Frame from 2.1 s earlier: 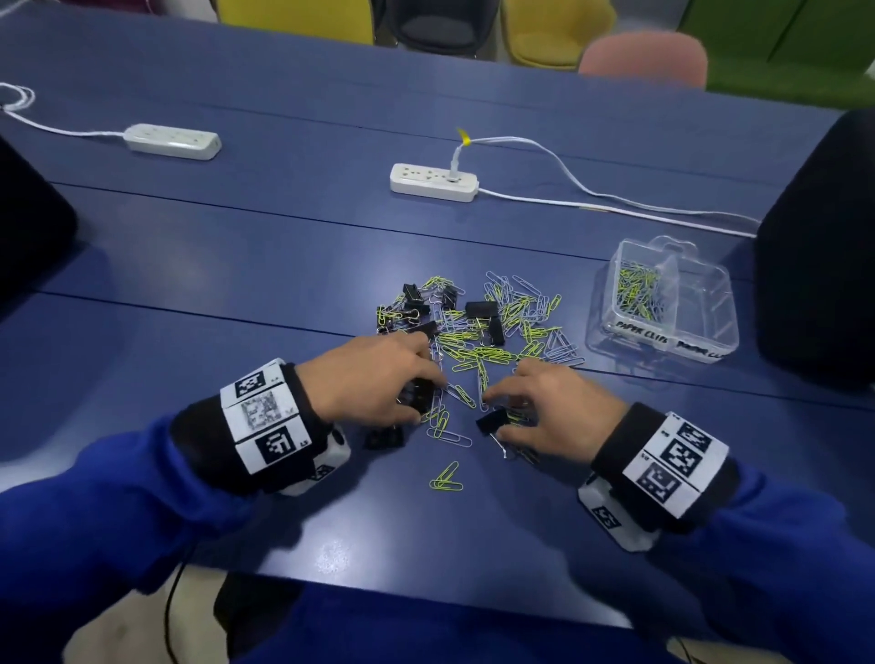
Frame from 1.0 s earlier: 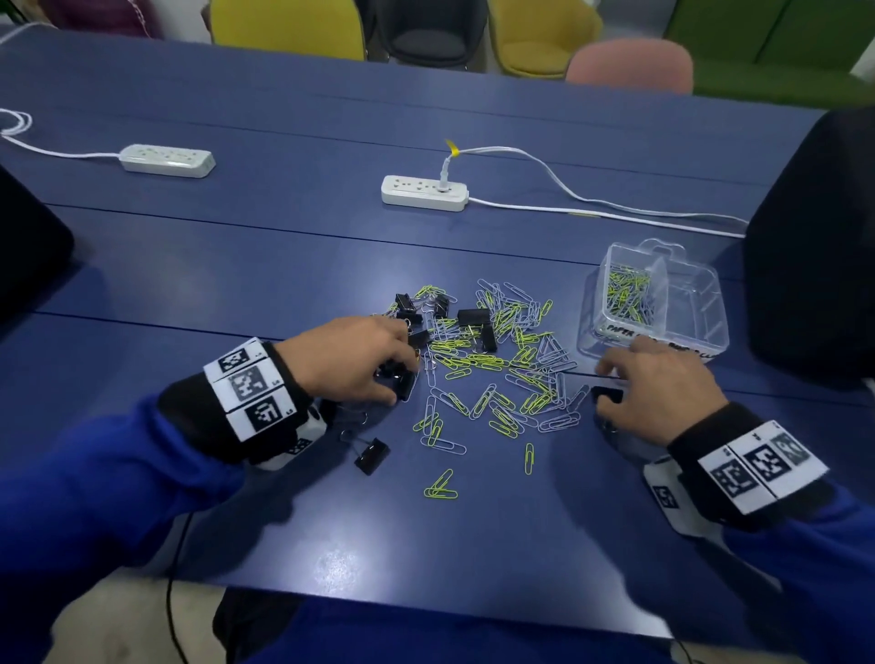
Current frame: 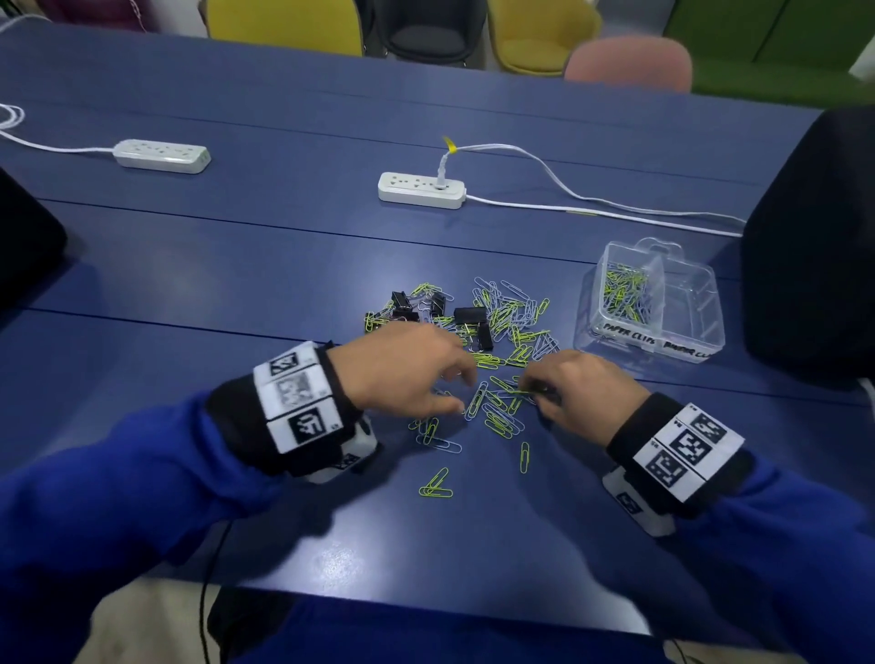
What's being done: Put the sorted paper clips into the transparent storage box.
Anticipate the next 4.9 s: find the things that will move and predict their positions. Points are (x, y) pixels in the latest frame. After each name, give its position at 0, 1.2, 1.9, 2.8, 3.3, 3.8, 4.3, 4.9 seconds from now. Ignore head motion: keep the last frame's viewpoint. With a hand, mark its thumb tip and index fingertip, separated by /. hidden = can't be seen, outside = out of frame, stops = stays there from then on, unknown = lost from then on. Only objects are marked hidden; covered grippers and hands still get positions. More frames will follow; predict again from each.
bunch of paper clips: (536, 389) (583, 381) hidden (572, 421) (568, 435) (537, 427) (508, 419) hidden
bunch of paper clips: hidden (467, 334) hidden hidden (456, 480) (456, 481) (413, 366) (389, 372)
left hand: (466, 407)/(472, 382) (465, 342)/(470, 332) (471, 349)/(429, 379) (470, 470)/(472, 457) (452, 484)/(452, 475) (458, 482)/(454, 476) (422, 372)/(423, 385) (422, 324)/(399, 362)
right hand: (540, 395)/(524, 391) (559, 346)/(579, 372) (522, 470)/(570, 463) (559, 427)/(570, 439) (546, 410)/(545, 424) (495, 447)/(489, 428) (491, 434)/(511, 441) (464, 363)/(510, 398)

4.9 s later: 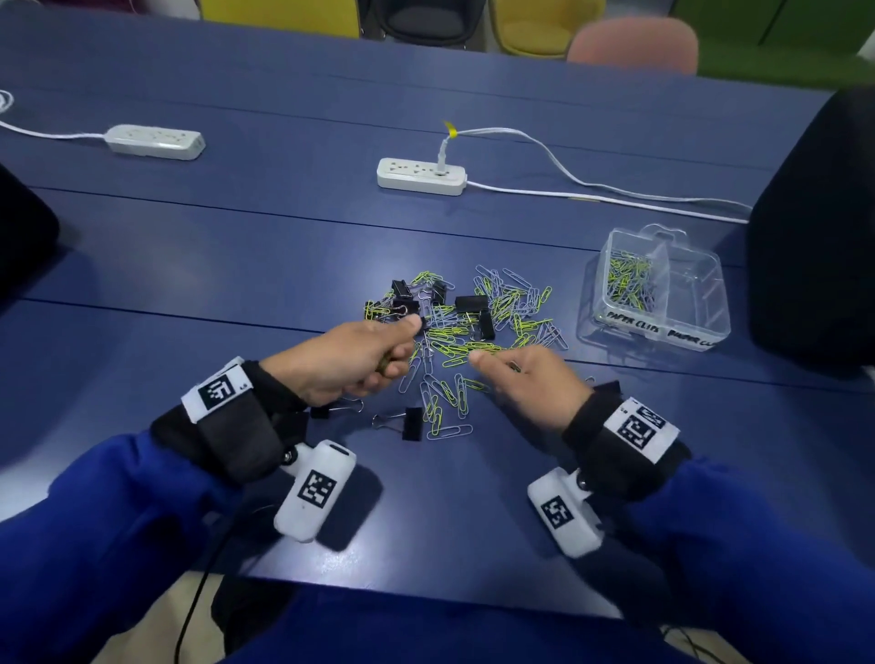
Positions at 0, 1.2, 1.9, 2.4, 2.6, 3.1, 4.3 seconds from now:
bunch of paper clips: hidden (532, 361) (602, 300) (638, 268) (638, 276) hidden hidden
bunch of paper clips: (388, 361) (416, 352) (410, 339) (561, 281) (614, 261) hidden hidden
left hand: (421, 312)/(398, 351) (437, 377)/(434, 374) (403, 342)/(428, 347) (565, 248)/(565, 265) (651, 213)/(648, 251) (627, 250)/(616, 264) (451, 426)/(456, 420)
right hand: (465, 352)/(510, 388) (525, 352)/(538, 363) (592, 273)/(600, 317) (690, 193)/(637, 240) (721, 201)/(650, 248) (656, 264)/(640, 275) (564, 386)/(569, 381)

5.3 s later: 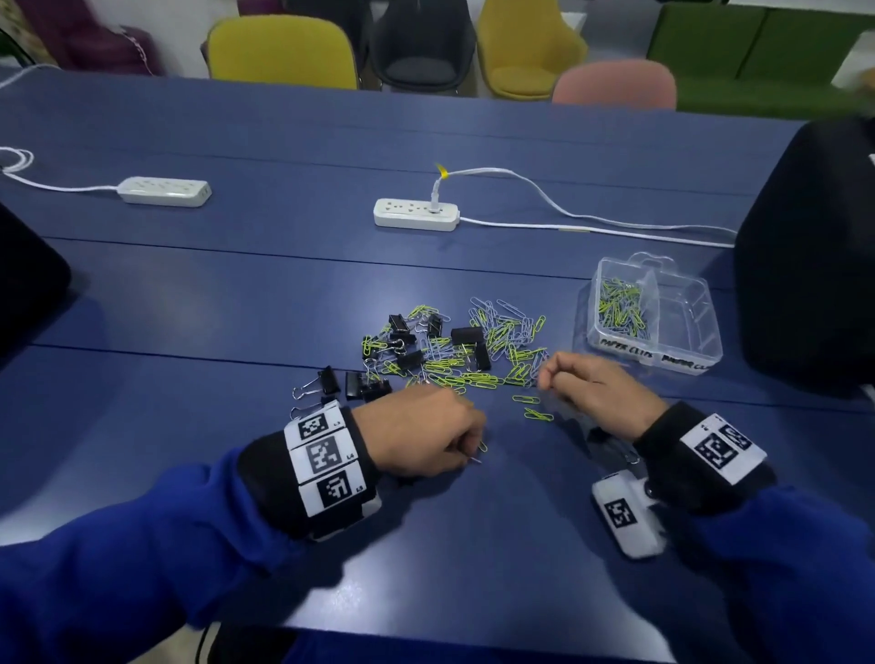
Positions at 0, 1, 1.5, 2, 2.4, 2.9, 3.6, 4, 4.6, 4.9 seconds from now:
bunch of paper clips: (539, 415) (564, 388) hidden hidden hidden hidden (519, 410) (509, 408) (492, 405) (483, 403)
bunch of paper clips: (479, 450) (474, 436) (478, 446) hidden hidden hidden (419, 379) (392, 355) (352, 376) (355, 390)
left hand: (464, 454)/(469, 450) (479, 440)/(478, 432) (473, 439)/(469, 437) (411, 377)/(416, 392) (439, 389)/(398, 404) (445, 414)/(429, 401) (422, 384)/(413, 384) (393, 367)/(389, 373) (389, 335)/(357, 367) (383, 335)/(357, 379)
right hand: (552, 382)/(545, 392) (566, 384)/(551, 377) (526, 367)/(565, 395) (520, 399)/(520, 389) (524, 390)/(519, 390) (517, 385)/(518, 384) (513, 390)/(504, 395) (430, 436)/(434, 421) (424, 440)/(442, 425) (468, 389)/(479, 400)

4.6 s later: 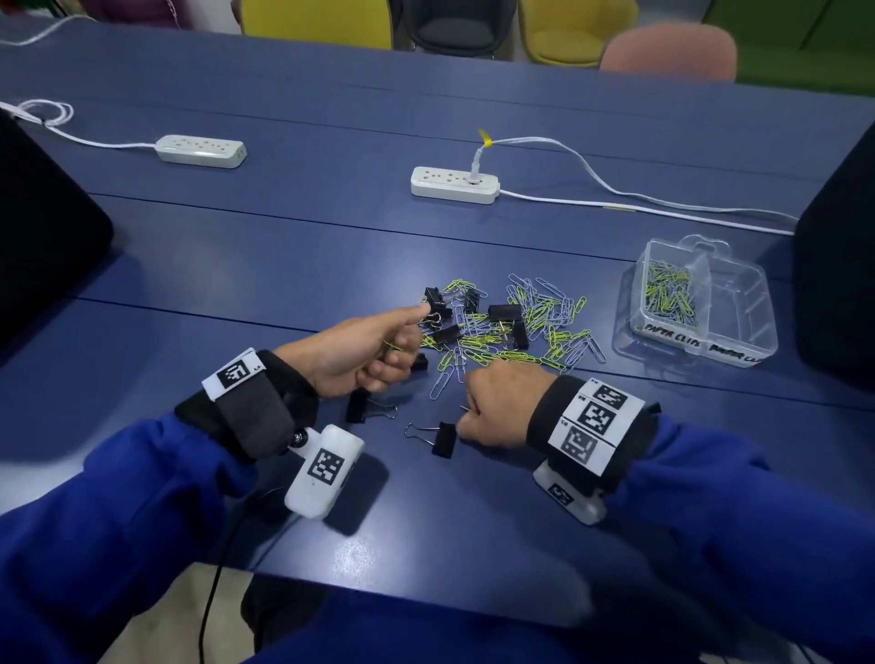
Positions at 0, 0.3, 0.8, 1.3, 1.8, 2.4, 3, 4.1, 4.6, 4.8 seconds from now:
bunch of paper clips: (535, 384) (527, 382) hidden hidden hidden hidden hidden (516, 351) hidden hidden
black binder clip: hidden hidden (451, 334) (451, 334) hidden hidden (444, 347) (377, 311) hidden hidden
black binder clip: (411, 367) (411, 367) (411, 367) (411, 367) (411, 367) (411, 367) (411, 367) (411, 367) (401, 399) (400, 417)
left hand: (431, 307)/(398, 338) (425, 307)/(398, 350) (465, 382)/(424, 366) (451, 369)/(428, 366) (465, 329)/(444, 363) (467, 316)/(450, 312) (444, 348)/(468, 336) (386, 310)/(380, 290) (418, 388)/(427, 335) (417, 400)/(420, 347)
right hand: (459, 415)/(477, 402) (510, 367)/(522, 379) (497, 346)/(515, 379) (503, 369)/(490, 360) (494, 357)/(516, 365) (482, 341)/(515, 360) (470, 362)/(476, 360) (494, 333)/(489, 356) (470, 373)/(478, 360) (476, 362)/(481, 360)

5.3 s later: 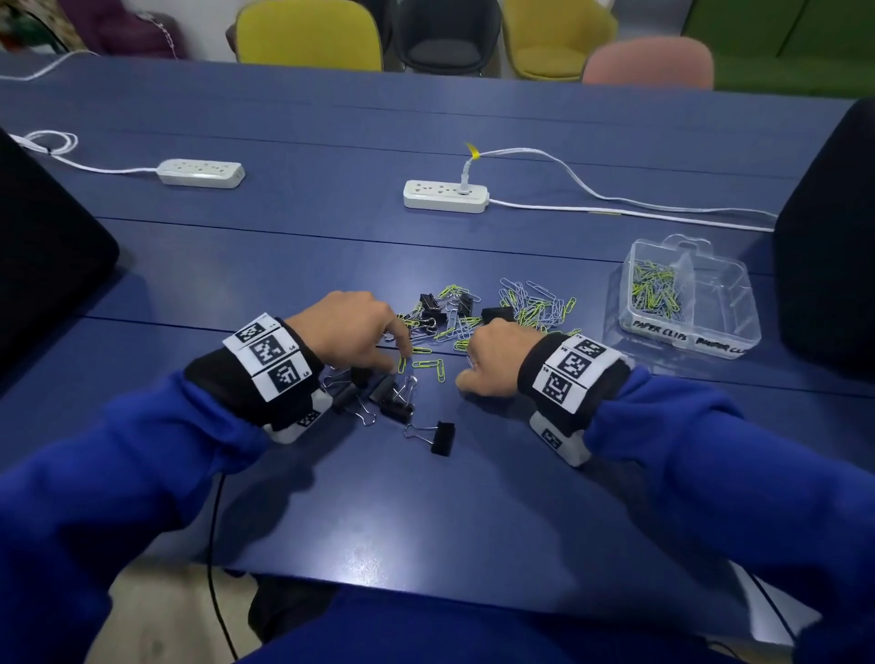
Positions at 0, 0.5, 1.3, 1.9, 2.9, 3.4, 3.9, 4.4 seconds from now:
bunch of paper clips: hidden (502, 354) (674, 282) (662, 286) hidden hidden hidden hidden
black binder clip: (498, 315) (498, 315) hidden hidden (490, 314) (493, 318) (497, 258) hidden
small black binder clip: hidden hidden hidden hidden (437, 313) (442, 309) (449, 305) (404, 270)
left hand: (401, 366)/(412, 349) (396, 379)/(389, 370) (641, 251)/(641, 245) (685, 232)/(669, 269) (441, 332)/(441, 308) (433, 319)/(438, 298) (450, 316)/(452, 304) (401, 275)/(394, 264)
right hand: (461, 373)/(491, 368) (488, 328)/(489, 349) (702, 191)/(664, 271) (721, 212)/(671, 260) (481, 322)/(495, 315) (482, 328)/(491, 319) (503, 258)/(504, 253) (486, 285)/(490, 278)

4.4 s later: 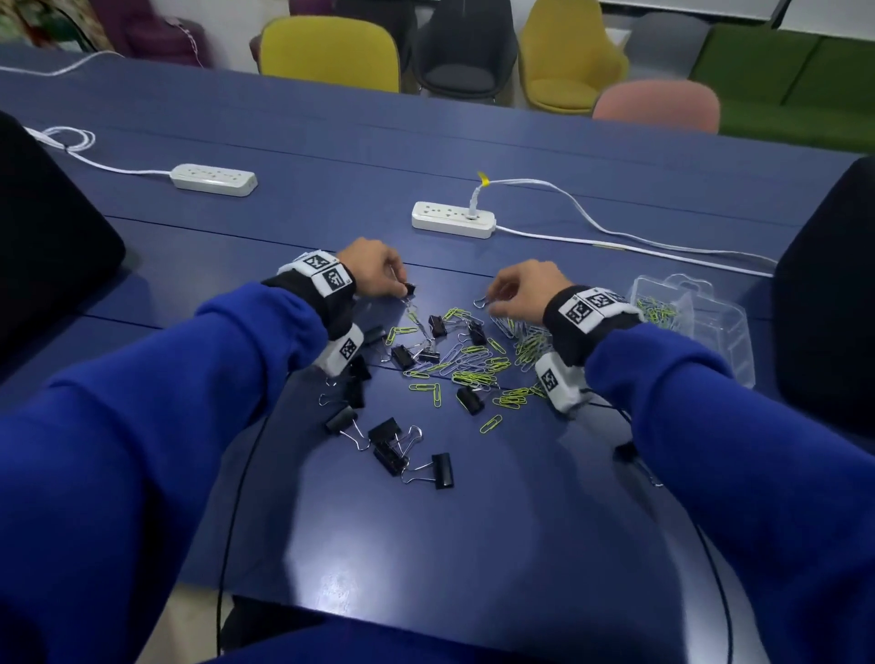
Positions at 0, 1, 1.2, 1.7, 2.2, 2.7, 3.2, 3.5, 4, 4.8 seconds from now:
bunch of paper clips: hidden hidden hidden hidden hidden hidden hidden (480, 330) (535, 363) (525, 375)
small black binder clip: (477, 334) (437, 326) (441, 326) (440, 294) stops
small black binder clip: (437, 326) (370, 290) (368, 292) stops
small black binder clip: (429, 357) (429, 357) (429, 357) (432, 370) (444, 370) (390, 312) hidden hidden hidden hidden
left hand: (404, 295)/(398, 284) (377, 312)/(371, 287) (394, 315)/(390, 290) (419, 356)/(442, 348) (445, 389)/(444, 366) (385, 324)/(400, 305) (407, 326)/(418, 322) (425, 356)/(436, 351) (436, 362)/(447, 362) (467, 343)/(463, 333)
right hand: (488, 311)/(492, 305) (446, 339)/(425, 312) (444, 330)/(435, 314) (466, 298)/(448, 298) (472, 332)/(464, 331) (482, 343)/(465, 319) (482, 343)/(480, 343) (488, 334)/(478, 331) (540, 350)/(522, 351) (530, 345)/(528, 362)

